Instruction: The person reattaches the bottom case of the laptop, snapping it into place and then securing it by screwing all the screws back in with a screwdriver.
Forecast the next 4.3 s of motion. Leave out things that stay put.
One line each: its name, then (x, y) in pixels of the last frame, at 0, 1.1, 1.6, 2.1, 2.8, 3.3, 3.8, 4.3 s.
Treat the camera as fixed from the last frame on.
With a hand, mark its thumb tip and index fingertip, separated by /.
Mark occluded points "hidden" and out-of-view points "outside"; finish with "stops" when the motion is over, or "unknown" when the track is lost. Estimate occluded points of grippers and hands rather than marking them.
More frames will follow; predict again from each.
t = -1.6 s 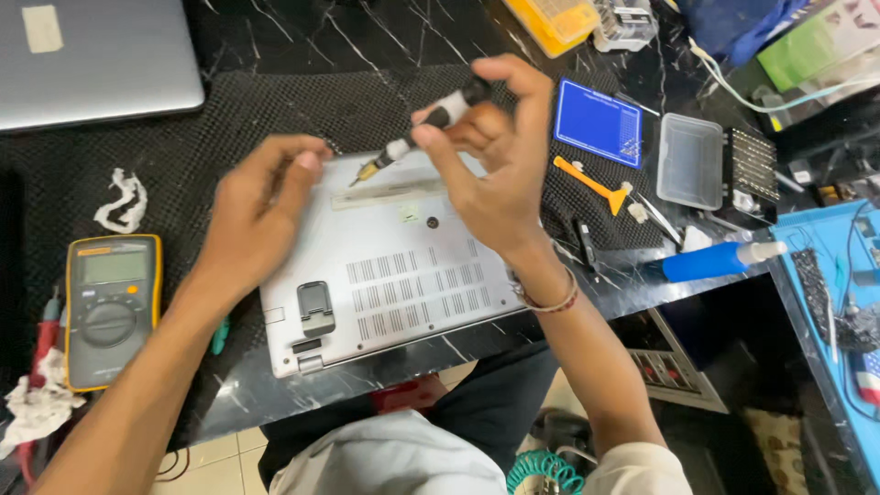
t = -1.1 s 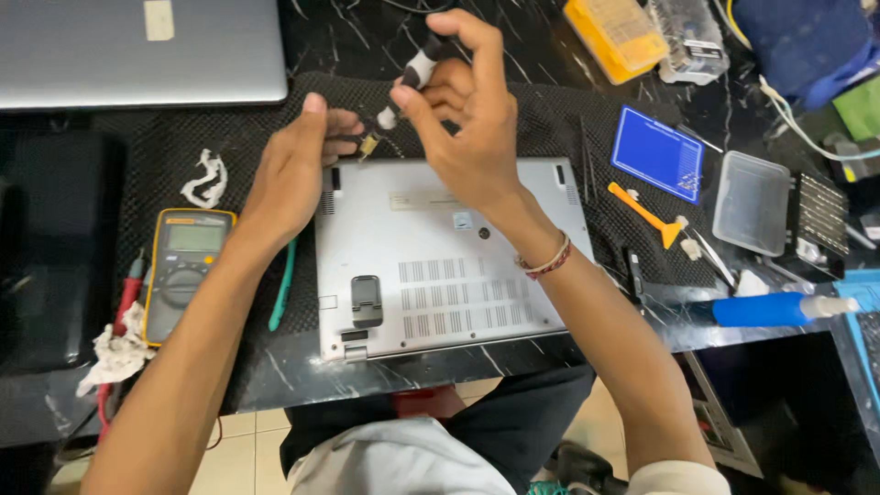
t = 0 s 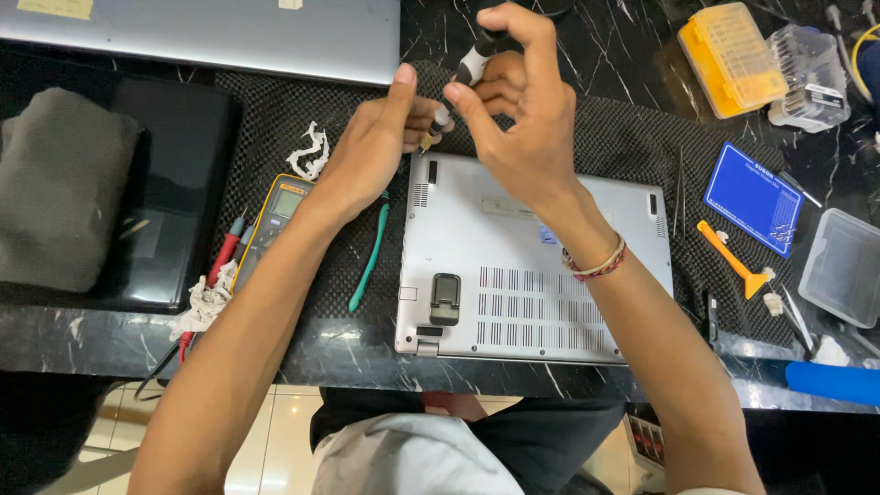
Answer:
black and white precision screwdriver: (461, 85) (440, 82) (433, 85) (438, 83) (432, 85) (433, 85) (426, 86) (436, 86)
left hand: (407, 76)/(452, 126) (407, 73)/(458, 120) (394, 67)/(451, 91) (387, 65)/(447, 103) (384, 64)/(446, 84) (372, 61)/(439, 96) (374, 59)/(434, 98) (374, 62)/(438, 91)
right hand: (451, 94)/(489, 32) (437, 98)/(452, 35) (423, 105)/(446, 44) (413, 95)/(452, 41) (418, 98)/(448, 39) (424, 97)/(450, 35) (409, 103)/(436, 39) (424, 100)/(458, 44)

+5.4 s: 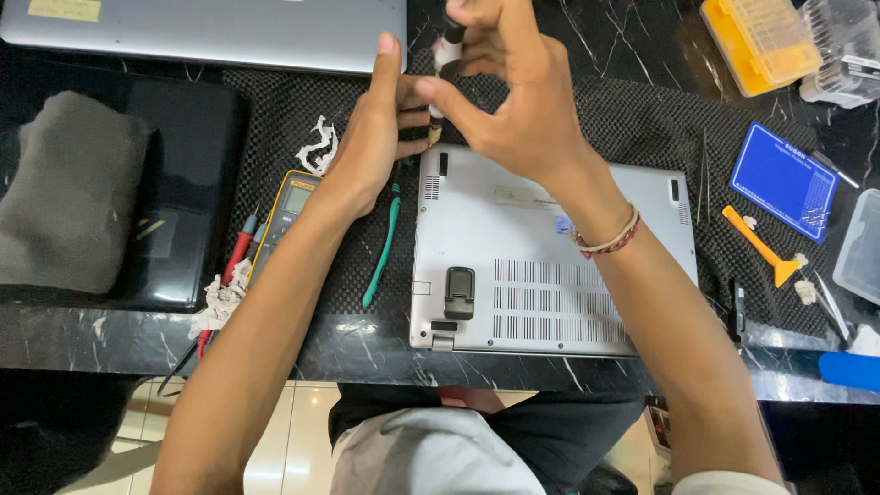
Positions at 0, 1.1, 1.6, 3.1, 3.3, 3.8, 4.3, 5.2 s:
black and white precision screwdriver: (444, 76) (439, 81) (442, 81) (545, 124) (572, 205) (715, 277) (795, 318) (825, 304)
left hand: (381, 53)/(452, 92) (387, 52)/(455, 94) (388, 55)/(459, 94) (451, 125)/(467, 113) (510, 175)/(520, 150) (742, 253)/(759, 252) (843, 277)/(855, 286) (832, 209)/(830, 216)
right hand: (429, 91)/(459, 31) (412, 96)/(453, 46) (434, 99)/(461, 39) (530, 130)/(620, 122) (580, 230)/(618, 212) (712, 310)/(728, 285) (790, 332)/(811, 317) (823, 335)/(825, 314)

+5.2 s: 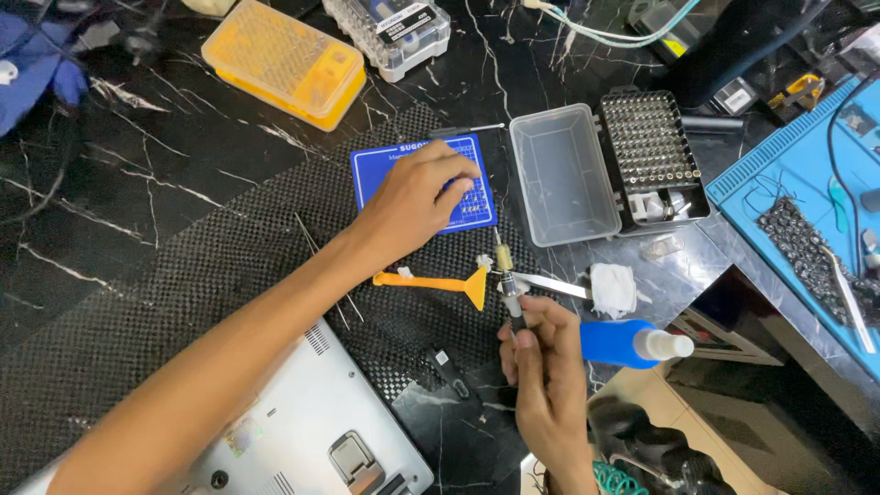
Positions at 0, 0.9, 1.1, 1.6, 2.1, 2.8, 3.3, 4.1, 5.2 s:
black and white precision screwdriver: (514, 302) (513, 357) (503, 402) outside outside (109, 478) outside outside (9, 403)
left hand: (467, 186)/(479, 185) (459, 271)/(471, 281) (436, 356)/(458, 365) outside outside outside/(74, 380) outside/(133, 347) outside/(136, 357) outside/(127, 375)
right hand: (530, 342)/(522, 311) (543, 396)/(531, 373) (536, 445)/(524, 418) outside outside (130, 482)/(118, 492) outside (14, 431)/outside (16, 416)/(8, 384)

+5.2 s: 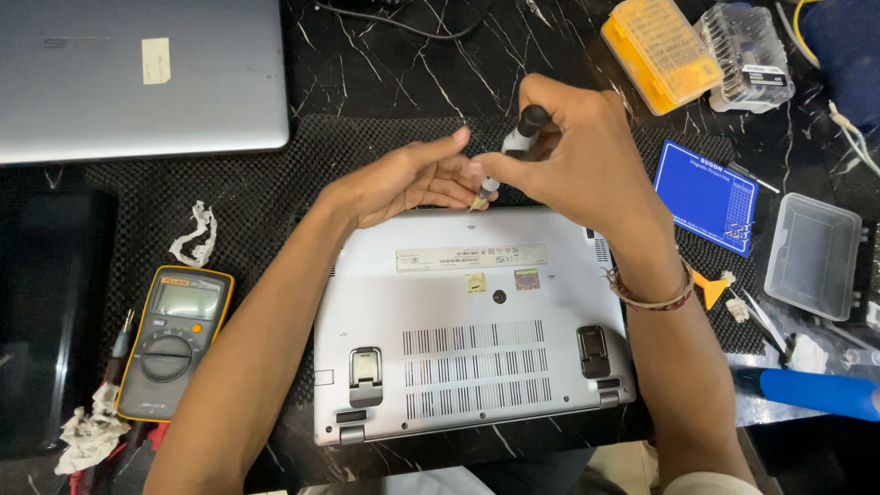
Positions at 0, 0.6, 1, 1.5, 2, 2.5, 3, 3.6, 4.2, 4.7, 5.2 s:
black and white precision screwdriver: (505, 158) (501, 164) (506, 167) (516, 170) (519, 173) (523, 165) (501, 164) (495, 162) (511, 177) stops
left hand: (466, 136)/(489, 191) (468, 143)/(492, 187) (469, 143)/(495, 187) (469, 142)/(496, 187) (474, 146)/(496, 190) (471, 144)/(496, 189) (472, 145)/(493, 186) (480, 194)/(497, 193) (504, 216)/(520, 193) (505, 213)/(509, 193) (498, 215)/(509, 187)
right hand: (481, 168)/(538, 147) (499, 183)/(485, 155) (497, 179)/(508, 145) (496, 194)/(531, 154) (517, 177)/(554, 150) (525, 161)/(555, 164) (493, 154)/(567, 197) (492, 158)/(545, 154) (517, 125)/(576, 188) (504, 161)/(503, 167) (498, 177)/(485, 173)

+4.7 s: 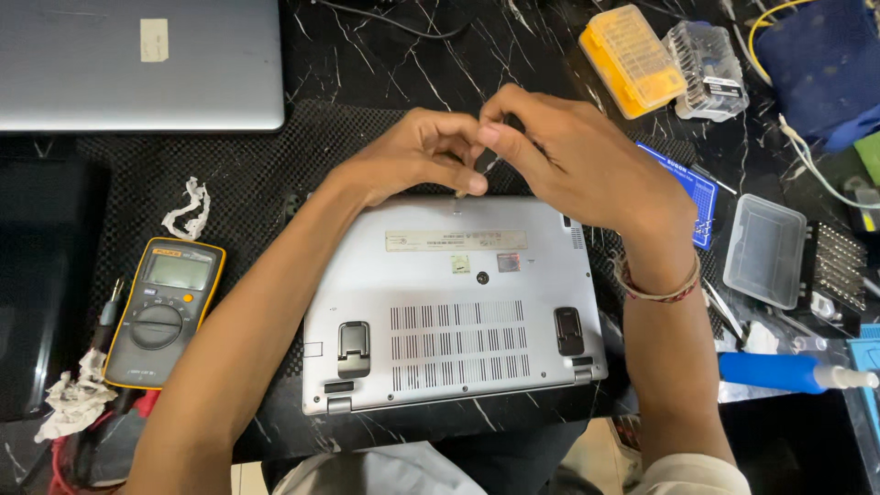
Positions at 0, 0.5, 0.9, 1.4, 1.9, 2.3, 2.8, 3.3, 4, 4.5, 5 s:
black and white precision screwdriver: (488, 155) (493, 157) (494, 153) (490, 149) (491, 150) (493, 155) (584, 189) (729, 226) (770, 248) (762, 252) (733, 229)
left hand: (489, 192)/(492, 174) (482, 193)/(493, 169) (490, 167)/(498, 188) (491, 174)/(486, 182) (493, 191)/(480, 164) (485, 204)/(491, 167) (539, 183)/(547, 160) (722, 196)/(753, 154) (700, 227)/(702, 228) (706, 227)/(699, 225) (662, 157)/(662, 162)
right hand: (489, 138)/(487, 147) (483, 154)/(471, 154) (495, 130)/(491, 140) (489, 122)/(487, 141) (494, 122)/(491, 146) (492, 132)/(494, 151) (617, 221)/(604, 203) (712, 221)/(731, 235) (781, 239)/(766, 239) (769, 249)/(757, 246) (734, 226)/(701, 213)

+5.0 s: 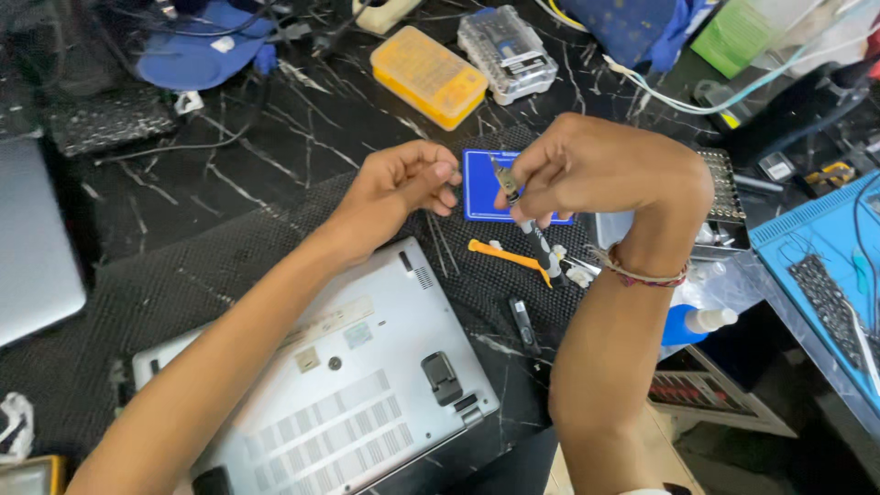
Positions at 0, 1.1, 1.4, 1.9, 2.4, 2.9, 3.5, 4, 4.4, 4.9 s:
black and white precision screwdriver: (529, 224) (419, 286) (422, 282) (428, 267) (453, 225) (452, 214) (433, 208) (432, 210) stops
left hand: (453, 175)/(464, 176) (323, 267)/(349, 258) (328, 264)/(351, 254) (334, 258)/(353, 233) (374, 280)/(375, 244) (404, 246)/(430, 230) (396, 241)/(431, 233) (400, 243)/(428, 240) (401, 243)/(424, 243) (401, 245)/(425, 219)
right hand: (524, 224)/(501, 218) (400, 303)/(425, 302) (405, 297)/(430, 296) (407, 270)/(432, 285) (462, 250)/(450, 231) (468, 218)/(460, 206) (439, 213)/(436, 195) (438, 215)/(432, 198) (436, 216)/(425, 204) (435, 200)/(438, 201)

